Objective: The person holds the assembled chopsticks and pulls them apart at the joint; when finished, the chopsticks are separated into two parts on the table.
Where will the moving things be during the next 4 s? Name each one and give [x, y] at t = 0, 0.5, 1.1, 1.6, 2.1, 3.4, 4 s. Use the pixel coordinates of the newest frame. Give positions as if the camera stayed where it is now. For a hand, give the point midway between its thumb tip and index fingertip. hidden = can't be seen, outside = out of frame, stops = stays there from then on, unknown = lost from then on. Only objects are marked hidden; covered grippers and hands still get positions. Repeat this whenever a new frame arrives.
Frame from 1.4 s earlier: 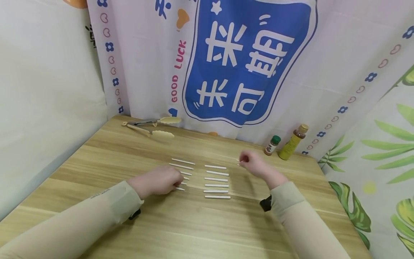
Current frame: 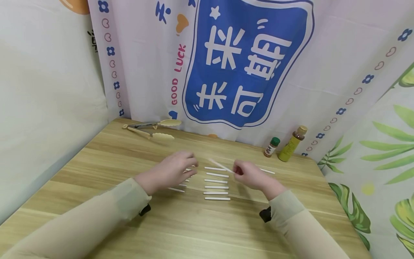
white chopstick handle section: [231, 171] [214, 178] [232, 173] [214, 198] [212, 204] [217, 205] [217, 205]
white chopstick tip section: [217, 163] [204, 177] [182, 169] [178, 194] [173, 196] [169, 195] [169, 195]
white chopstick handle section: [266, 171] [266, 171] [266, 171] [266, 171] [266, 171] [253, 167] [217, 174]
white chopstick tip section: hidden [245, 164] [245, 164] [245, 164] [245, 164] [236, 159] [203, 171]
left hand: [191, 173] [201, 181] [180, 176] [170, 192] [166, 194] [169, 193] [197, 174]
right hand: [228, 174] [205, 180] [217, 175] [211, 197] [205, 204] [250, 168] [214, 173]

